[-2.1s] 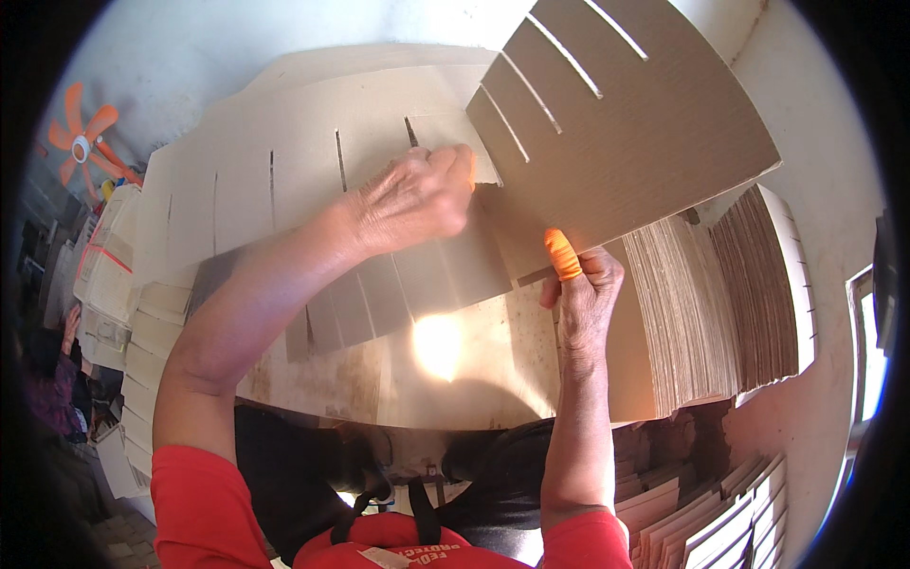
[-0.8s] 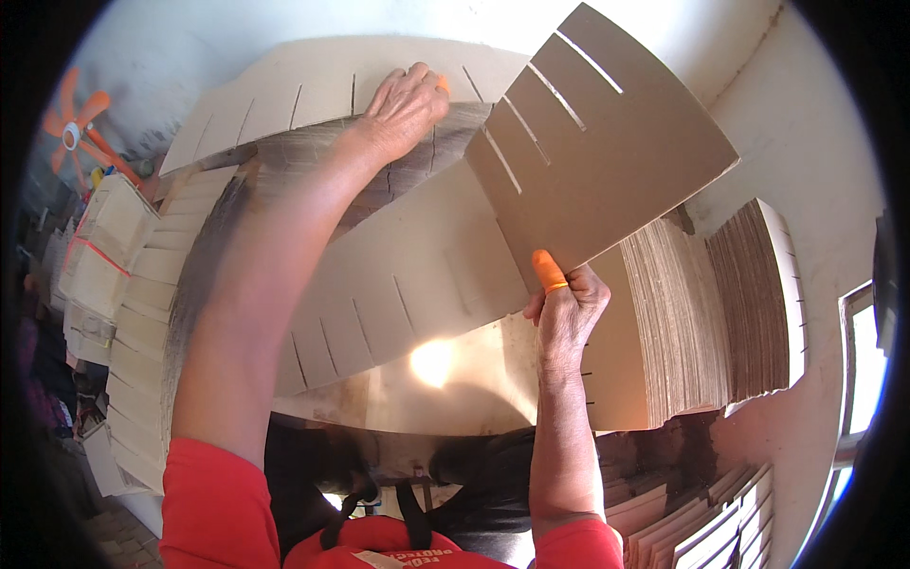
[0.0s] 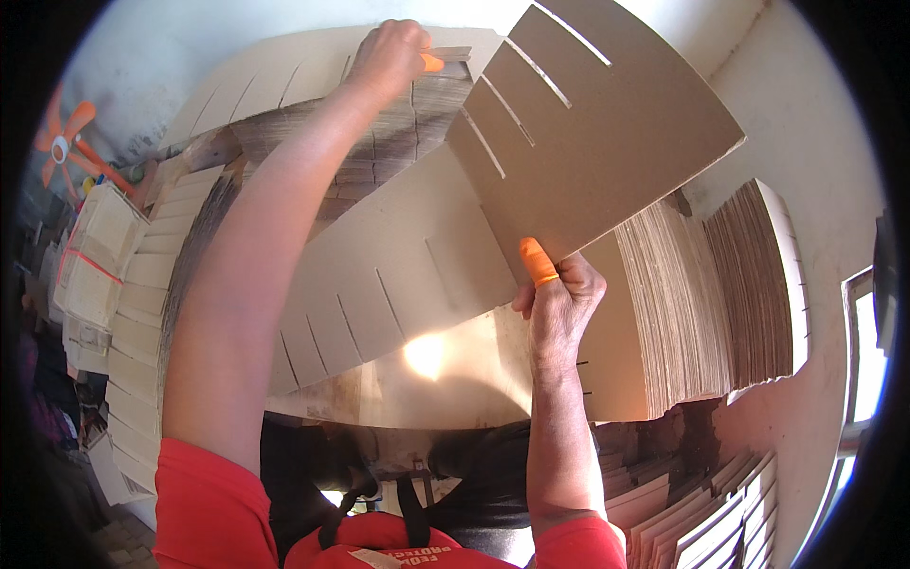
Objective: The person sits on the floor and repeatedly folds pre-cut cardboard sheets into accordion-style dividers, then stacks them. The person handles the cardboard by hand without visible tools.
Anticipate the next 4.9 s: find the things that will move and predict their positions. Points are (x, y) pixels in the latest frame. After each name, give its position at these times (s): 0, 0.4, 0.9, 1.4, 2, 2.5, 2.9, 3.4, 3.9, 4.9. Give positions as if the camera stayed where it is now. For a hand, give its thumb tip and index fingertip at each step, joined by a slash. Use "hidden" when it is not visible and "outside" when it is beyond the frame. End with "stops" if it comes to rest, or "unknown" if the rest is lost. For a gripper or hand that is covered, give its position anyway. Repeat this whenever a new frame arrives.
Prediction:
interlocked cardboard divider grid: (491, 206) (487, 205) (488, 202) (524, 197) (484, 211) (496, 204) (502, 206) (547, 210) (489, 223) (500, 228)
long slotted cardboard strip: (384, 270) (382, 266) (377, 266) (379, 307) hidden hidden hidden hidden hidden hidden
long slotted cardboard strip: (327, 64) (329, 54) (301, 101) (320, 160) (385, 277) (384, 264) (384, 285) hidden hidden hidden
long slotted cardboard strip: hidden hidden hidden (336, 55) (336, 55) (336, 67) (332, 127) (360, 218) (402, 272) (406, 270)
long slotted cardboard strip: hidden hidden hidden hidden hidden hidden hidden (360, 49) (360, 49) (332, 99)
left hand: (412, 50)/(415, 51) (416, 46)/(421, 44) (387, 97)/(390, 96) (424, 197)/(423, 183) (451, 81)/(435, 33) (419, 70)/(425, 64) (414, 137)/(431, 115) (452, 261)/(474, 234) (442, 66)/(434, 50) (417, 106)/(423, 98)
right hand: (528, 241)/(523, 254) (534, 239)/(525, 246) (529, 239)/(524, 247) (542, 231)/(540, 253) (540, 239)/(532, 258) (553, 237)/(543, 247) (548, 236)/(547, 267) (568, 237)/(568, 269) (550, 242)/(546, 263) (570, 241)/(559, 259)

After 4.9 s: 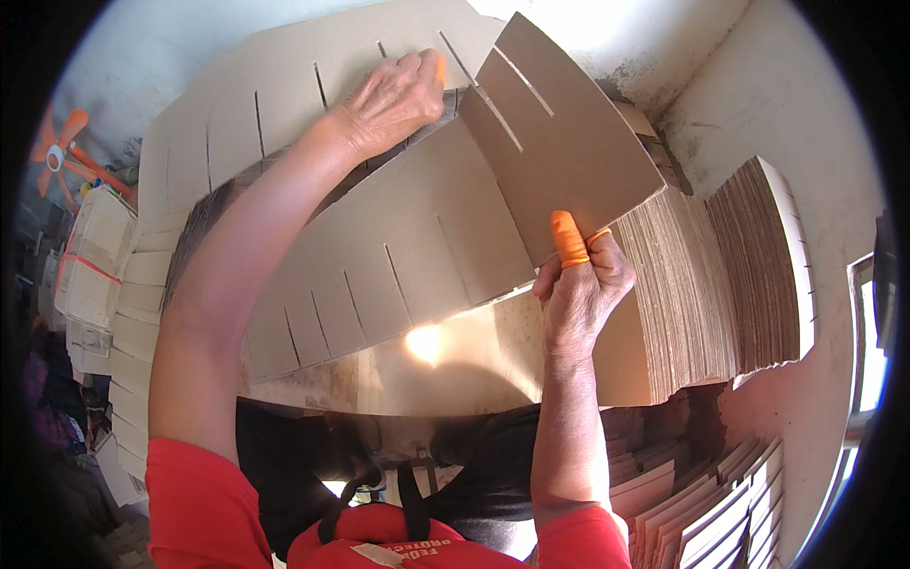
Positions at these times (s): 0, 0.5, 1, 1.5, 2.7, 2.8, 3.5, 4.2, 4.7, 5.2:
interlocked cardboard divider grid: (491, 206) (479, 207) (505, 217) (476, 224) (477, 218) (477, 219) (480, 220) (479, 251) (415, 335) (475, 281)
long slotted cardboard strip: (384, 249) (376, 253) (382, 295) hidden hidden hidden hidden hidden hidden hidden
long slotted cardboard strip: (316, 85) (303, 93) (324, 162) (398, 252) (397, 243) (399, 244) (397, 245) (386, 305) hidden hidden
long slotted cardboard strip: hidden hidden (337, 39) (337, 39) (331, 27) (326, 33) (329, 82) (342, 157) (292, 345) hidden
left hand: (404, 88)/(410, 80) (387, 90)/(395, 80) (432, 178)/(441, 160) (466, 88)/(440, 26) (412, 31)/(417, 33) (406, 35)/(409, 35) (419, 80)/(426, 74) (464, 164)/(483, 147) (437, 387)/(430, 302) (392, 359)/(384, 307)
right hand: (564, 218)/(553, 237) (550, 216)/(542, 219) (552, 218)/(558, 242) (544, 222)/(555, 257) (559, 221)/(557, 247) (559, 221)/(555, 242) (551, 222)/(565, 270) (547, 225)/(602, 174) (617, 230)/(616, 156) (632, 118)/(633, 104)

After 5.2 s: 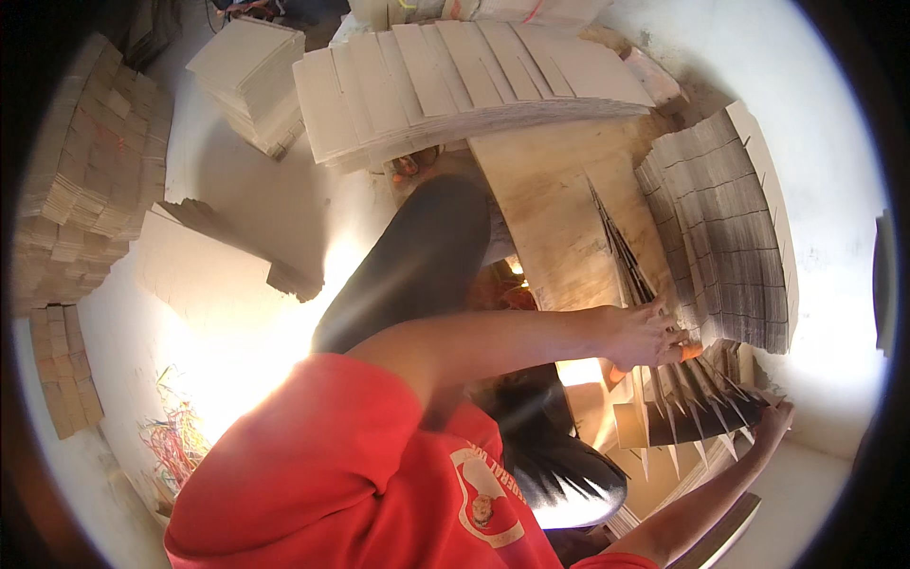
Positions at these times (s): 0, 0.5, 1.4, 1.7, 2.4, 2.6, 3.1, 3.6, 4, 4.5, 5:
interlocked cardboard divider grid: (668, 370) (630, 325) (656, 332) (663, 342) (685, 356) (685, 356) (675, 344) (675, 347) (666, 332) (661, 319) (658, 319)
short slotted cardboard sheet: hidden hidden (709, 445) (709, 445) (709, 445) (709, 445) (727, 456) (764, 478) (755, 438) (747, 419) (738, 410)
left hand: (647, 357)/(695, 347) (640, 315)/(678, 301) (514, 100)/(502, 87) (527, 108)/(544, 119) (590, 152)/(605, 133) (637, 340)/(670, 323) (633, 381)/(653, 365) (633, 381)/(652, 368) (641, 391)/(652, 384) (641, 387)/(649, 389) (643, 395)/(648, 390)
right hand: (767, 411)/(774, 408) (745, 367)/(753, 362) (648, 443)/(672, 426) (658, 461)/(680, 434) (655, 488)/(675, 493) (663, 488)/(672, 495) (697, 505)/(696, 506) (726, 529)/(732, 530) (749, 483)/(771, 467) (740, 462)/(762, 444) (732, 462)/(755, 446)

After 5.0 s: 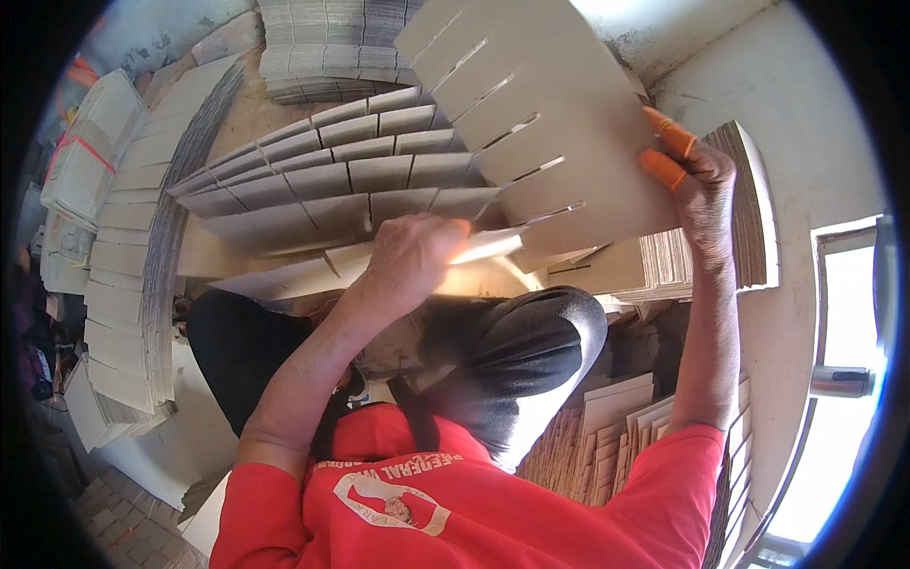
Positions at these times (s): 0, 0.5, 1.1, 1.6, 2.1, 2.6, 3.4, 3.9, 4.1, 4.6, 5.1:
short slotted cardboard sheet: (547, 131) (536, 128) (528, 116) (502, 113) (485, 131) (489, 131) (481, 125) (477, 129) (464, 106) stops
left hand: (460, 242)/(459, 232) (397, 105)/(388, 83) (372, 98)/(362, 95) (365, 93)/(368, 93) (370, 92)/(374, 83) (368, 89)/(372, 77) (392, 111)/(377, 105) (387, 121)/(377, 109) (385, 126)/(387, 111) (401, 96)/(389, 87) (357, 103)/(367, 89)
right hand: (644, 160)/(646, 116) (633, 175)/(634, 133) (634, 181)/(632, 140) (589, 175)/(585, 118) (567, 201)/(554, 139) (563, 208)/(551, 146) (557, 218)/(546, 158) (519, 147)/(526, 92) (510, 128)/(491, 82) (512, 130)/(493, 92) (503, 135)/(480, 97)

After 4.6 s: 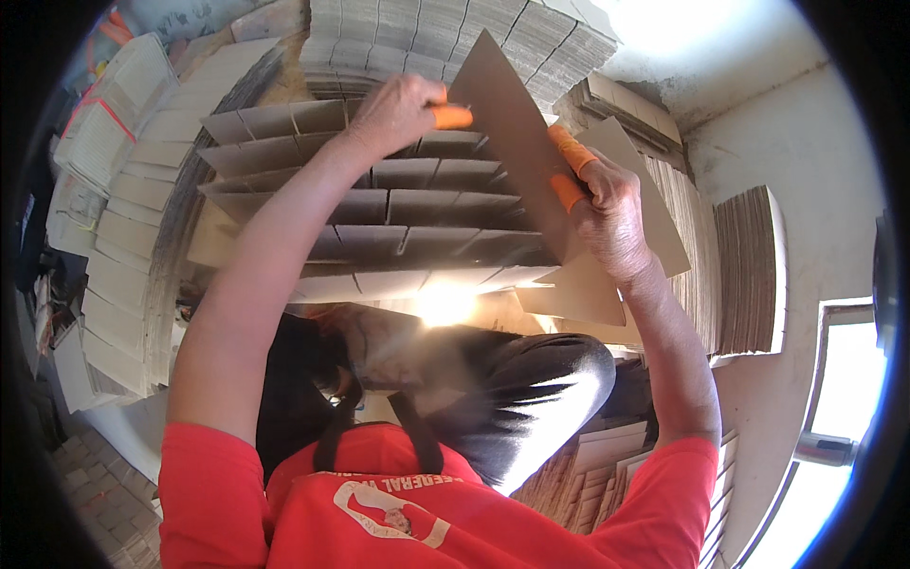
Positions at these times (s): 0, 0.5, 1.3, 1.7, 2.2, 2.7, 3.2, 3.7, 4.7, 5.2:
interlocked cardboard divider grid: (395, 203) (400, 205) (402, 206) (421, 207) (421, 207) (421, 207) (394, 195) (389, 194) (386, 189) (393, 194)
short slotted cardboard sheet: (515, 142) (512, 142) (510, 161) (531, 218) (531, 218) (531, 218) hidden hidden hidden hidden
short slotted cardboard sheet: (637, 192) (637, 192) (637, 192) (637, 192) (632, 215) (720, 202) (562, 173) (574, 163) (455, 153) (444, 177)
left hand: (450, 116)/(439, 103) (401, 113)/(413, 99) (403, 118)/(411, 106) (441, 95)/(450, 58) (562, 175)/(550, 103) (532, 160)/(518, 108) (430, 296)/(429, 264) (442, 288)/(441, 275) (446, 282)/(445, 274) (449, 285)/(447, 278)
right hand: (564, 178)/(553, 134) (552, 179)/(536, 136) (533, 187)/(520, 152) (629, 164)/(646, 137) (675, 237)/(688, 226) (781, 230)/(805, 189) (652, 183)/(664, 101) (663, 182)/(670, 111) (528, 222)/(537, 205) (495, 241)/(489, 226)

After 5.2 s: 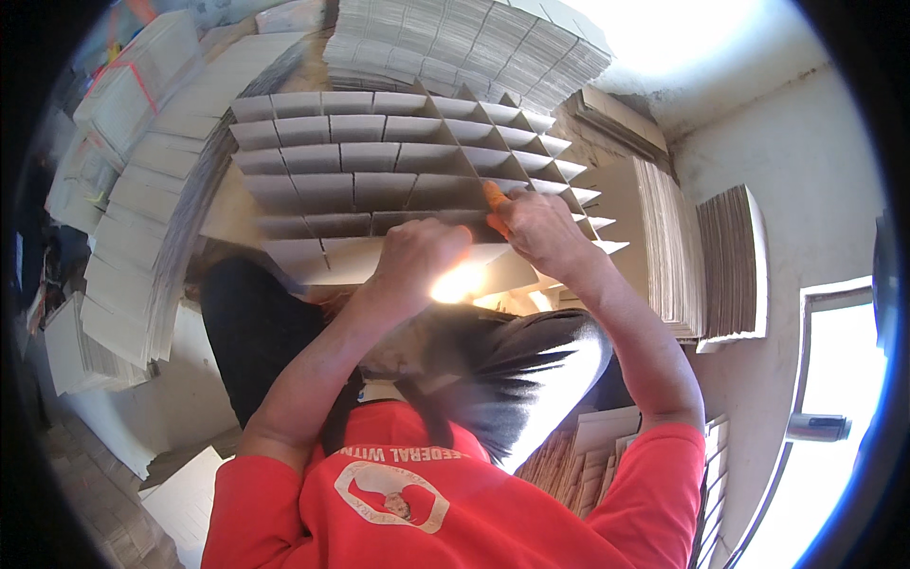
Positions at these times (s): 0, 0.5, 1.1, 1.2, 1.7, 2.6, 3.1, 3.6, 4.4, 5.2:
interlocked cardboard divider grid: (405, 182) (444, 187) (435, 188) (431, 185) (422, 187) (385, 183) (379, 182) (376, 183) (400, 184) (459, 195)
short slotted cardboard sheet: (614, 213) (614, 213) (617, 228) (625, 227) (723, 156) (503, 141) (504, 148) (473, 153) (402, 162) (416, 173)
short slotted cardboard sheet: hidden hidden hidden hidden (610, 296) (610, 296) (610, 296) (610, 296) (610, 296) (628, 230)
left hand: (464, 254)/(463, 246) (464, 260)/(477, 214) (416, 241)/(418, 202) (412, 241)/(413, 201) (406, 247)/(403, 210) (410, 250)/(411, 239) (409, 253)/(412, 241) (411, 252)/(414, 242) (412, 247)/(412, 236) (425, 272)/(437, 207)
right hand: (503, 219)/(497, 205) (636, 224)/(650, 209) (642, 252)/(650, 255) (652, 249)/(655, 255) (747, 200)/(752, 194) (575, 115)/(568, 65) (581, 124)/(574, 72) (543, 130)/(530, 85) (448, 199)/(426, 188) (646, 263)/(660, 261)

